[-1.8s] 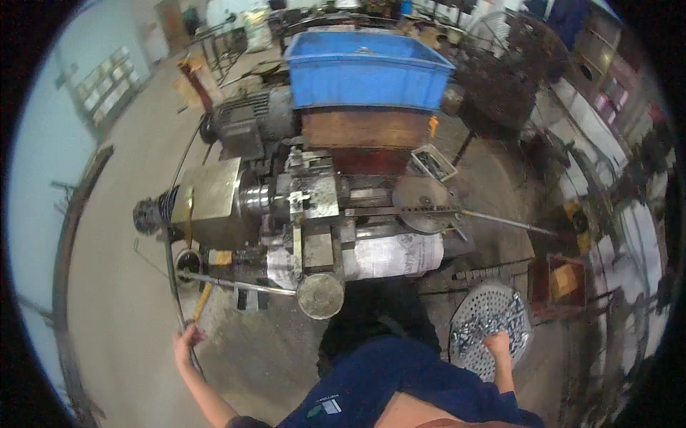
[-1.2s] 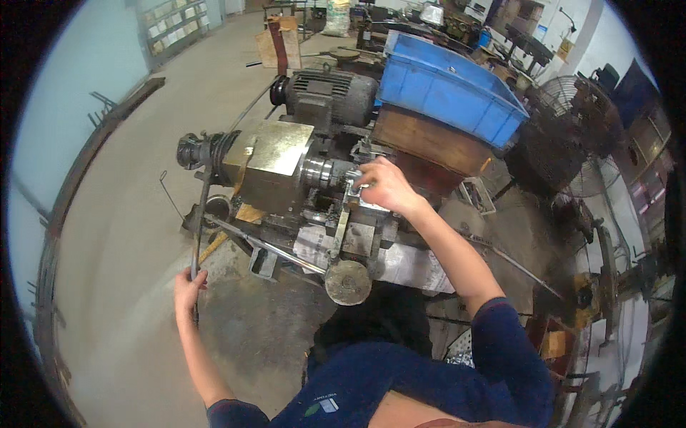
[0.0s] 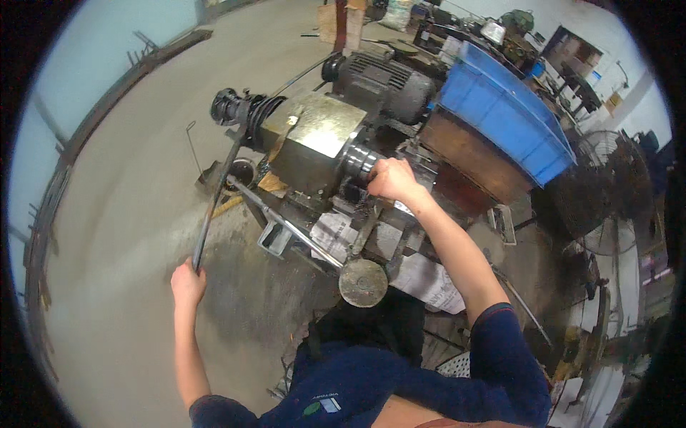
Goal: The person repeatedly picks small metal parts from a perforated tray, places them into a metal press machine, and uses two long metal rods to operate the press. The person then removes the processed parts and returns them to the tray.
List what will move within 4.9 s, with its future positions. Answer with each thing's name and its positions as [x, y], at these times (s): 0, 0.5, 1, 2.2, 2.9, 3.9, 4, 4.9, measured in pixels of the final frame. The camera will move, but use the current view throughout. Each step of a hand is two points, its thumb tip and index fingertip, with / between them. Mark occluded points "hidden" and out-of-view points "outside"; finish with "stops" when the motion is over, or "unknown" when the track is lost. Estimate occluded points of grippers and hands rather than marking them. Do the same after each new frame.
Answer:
long curved steel clamping lever: [211, 212] [173, 195] [164, 217] [164, 217] [164, 217] [164, 217] [164, 217] [180, 221]
long steel feed lever on a disc: [523, 303] [523, 303] [523, 303] [481, 350] [500, 337] [527, 306] stops
left hand: [200, 271]/[192, 267] [143, 228]/[141, 227] [262, 244]/[255, 234] [255, 190]/[254, 198] [254, 194]/[255, 208] [278, 242]/[269, 239] [269, 243]/[260, 237] [188, 243]/[171, 242]
right hand: [378, 185]/[376, 180] [381, 185]/[383, 181] [493, 267]/[495, 253] [475, 355]/[483, 353] [497, 342]/[507, 337] [460, 330]/[465, 321] [465, 326]/[470, 317] [368, 188]/[370, 179]

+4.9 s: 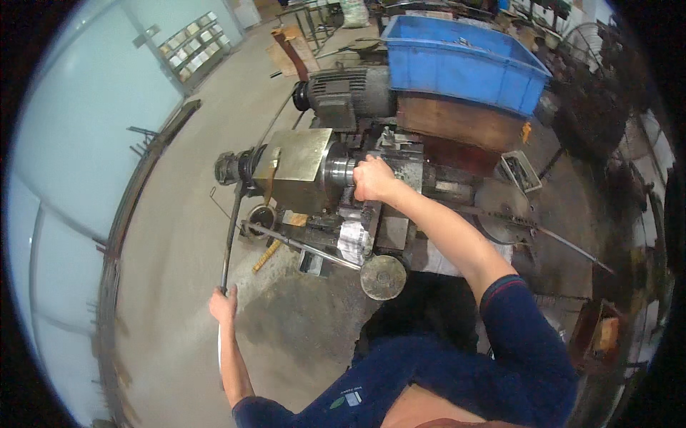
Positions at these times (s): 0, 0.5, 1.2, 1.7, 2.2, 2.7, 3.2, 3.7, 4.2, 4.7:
long curved steel clamping lever: [226, 273] [242, 248] [234, 240] [224, 223] [224, 225] [225, 229] [232, 247] [244, 256] [244, 271] [245, 264]
small shiny metal fitting: [357, 172] [400, 140] hidden hidden hidden hidden hidden hidden hidden hidden
small shiny metal fitting: hidden hidden hidden [509, 379] [507, 373] [509, 372] [521, 370] [418, 198] [365, 172] [364, 169]
left hand: [234, 288]/[221, 291] [251, 276]/[251, 274] [244, 264]/[245, 264] [244, 256]/[247, 258] [242, 259]/[244, 260] [241, 260]/[243, 260] [244, 266]/[246, 265] [250, 282]/[238, 275] [253, 317]/[243, 318] [237, 310]/[232, 313]
right hand: [363, 191]/[364, 182] [404, 163]/[405, 154] [570, 222]/[571, 200] [505, 384]/[509, 377] [500, 383]/[501, 378] [502, 378]/[506, 377] [518, 374]/[520, 371] [438, 226]/[424, 209] [371, 185]/[367, 179] [363, 178]/[365, 171]

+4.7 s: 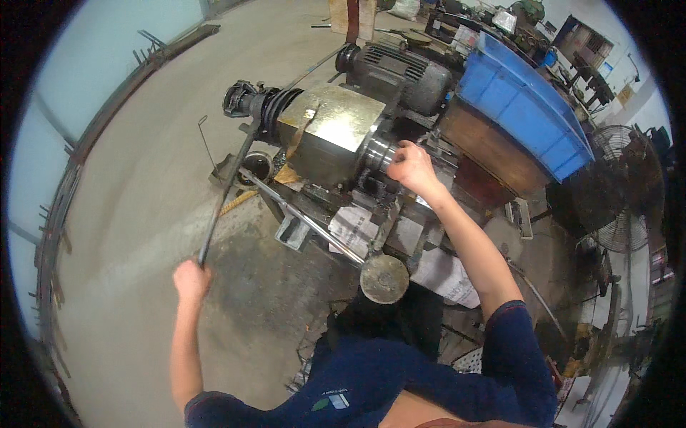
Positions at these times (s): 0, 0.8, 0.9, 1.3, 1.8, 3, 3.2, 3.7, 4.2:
long curved steel clamping lever: [218, 212] [176, 215] stops
long steel feed lever on a disc: [539, 300] [539, 300] [539, 300] [541, 300] [519, 328] [541, 306] stops
left hand: [198, 265]/[191, 267] [279, 234]/[269, 229] [284, 238]/[276, 231] [265, 222]/[261, 214] [273, 186]/[273, 194] [272, 185]/[272, 194] [258, 202]/[259, 208] [294, 231]/[282, 233] [279, 241]/[269, 235]
right hand: [395, 168]/[397, 161] [489, 244]/[491, 234] [504, 270]/[506, 261] [532, 307]/[540, 296] [513, 333]/[519, 329] [530, 306]/[543, 298] [501, 316]/[521, 301] [460, 330]/[465, 321] [490, 272]/[494, 258]

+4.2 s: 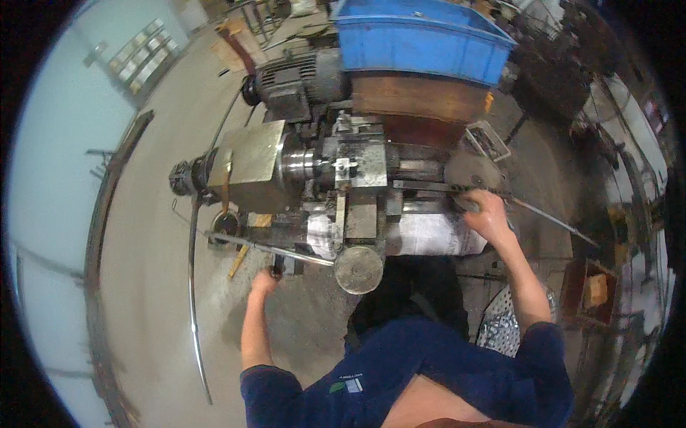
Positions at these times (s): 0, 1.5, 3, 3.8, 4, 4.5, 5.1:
long curved steel clamping lever: [192, 300] [208, 254] [194, 233] [193, 251] [203, 245] [210, 259] [216, 278]
small shiny metal fitting: hidden hidden [495, 336] [498, 334] [495, 342] [527, 311] [331, 158]
left hand: [280, 273]/[271, 272] [219, 279]/[218, 276] [209, 264]/[209, 263] [205, 269]/[208, 269] [213, 268]/[213, 266] [219, 271]/[220, 270] [234, 331]/[222, 329]
right hand: [468, 215]/[466, 199] [500, 93]/[497, 67] [489, 341]/[490, 342] [492, 340]/[493, 342] [496, 340]/[498, 343] [523, 310]/[526, 314] [339, 175]/[339, 164]

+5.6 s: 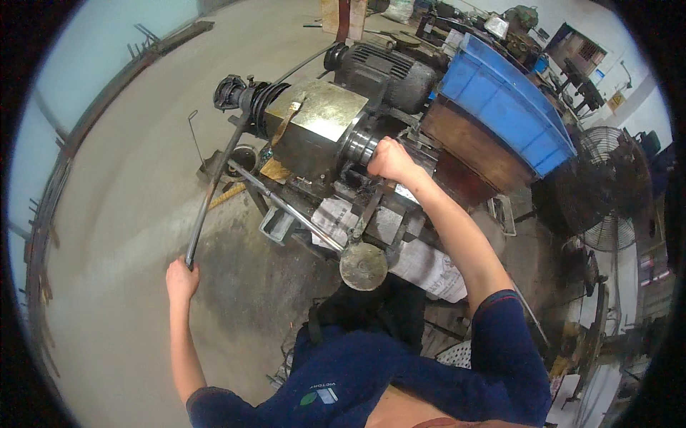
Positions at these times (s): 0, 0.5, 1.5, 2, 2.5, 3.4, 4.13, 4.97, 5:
long curved steel clamping lever: [204, 209] [162, 202] [167, 207] [167, 207] [167, 207] [167, 207] [167, 207] [185, 190] [182, 194]
long steel feed lever on a disc: [527, 307] [527, 307] [529, 303] [515, 313] [480, 343] [530, 308] stops
left hand: [194, 265]/[188, 267] [144, 226]/[142, 226] [260, 221]/[257, 214] [244, 179]/[242, 189] [258, 177]/[259, 190] [249, 200]/[245, 206] [268, 231]/[261, 220] [170, 221]/[161, 207] [171, 227]/[161, 213]
right hand: [375, 163]/[380, 158] [377, 156]/[384, 153] [511, 287]/[515, 275] [511, 316]/[515, 313] [470, 348]/[477, 345] [476, 313]/[489, 303] [418, 326]/[419, 317] [437, 202]/[429, 183] [430, 194]/[422, 177]

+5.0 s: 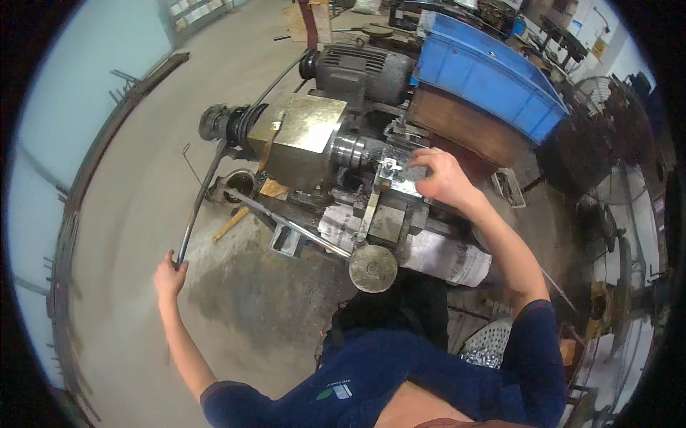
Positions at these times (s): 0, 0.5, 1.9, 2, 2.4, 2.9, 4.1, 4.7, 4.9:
long curved steel clamping lever: [189, 230] [169, 232] [213, 199] [206, 203] [200, 184] [194, 191] [207, 188] [201, 204] [211, 211]
small shiny metal fitting: [369, 155] [364, 157] [520, 69] hidden hidden hidden hidden hidden hidden
small shiny metal fitting: hidden hidden hidden hidden hidden [482, 361] [474, 367] [521, 330] [495, 266]
left hand: [183, 264]/[171, 253] [158, 258]/[157, 258] [218, 229]/[215, 228] [215, 226]/[213, 225] [210, 218]/[209, 219] [209, 215]/[207, 216] [221, 223]/[221, 224] [216, 226]/[213, 226] [221, 242]/[210, 232]
right hand: [424, 185]/[413, 169] [367, 175]/[365, 168] [515, 123]/[518, 95] [528, 180]/[533, 156] [490, 361]/[498, 350] [468, 373]/[476, 365] [468, 368]/[471, 371] [511, 346]/[512, 336] [498, 292]/[491, 276]

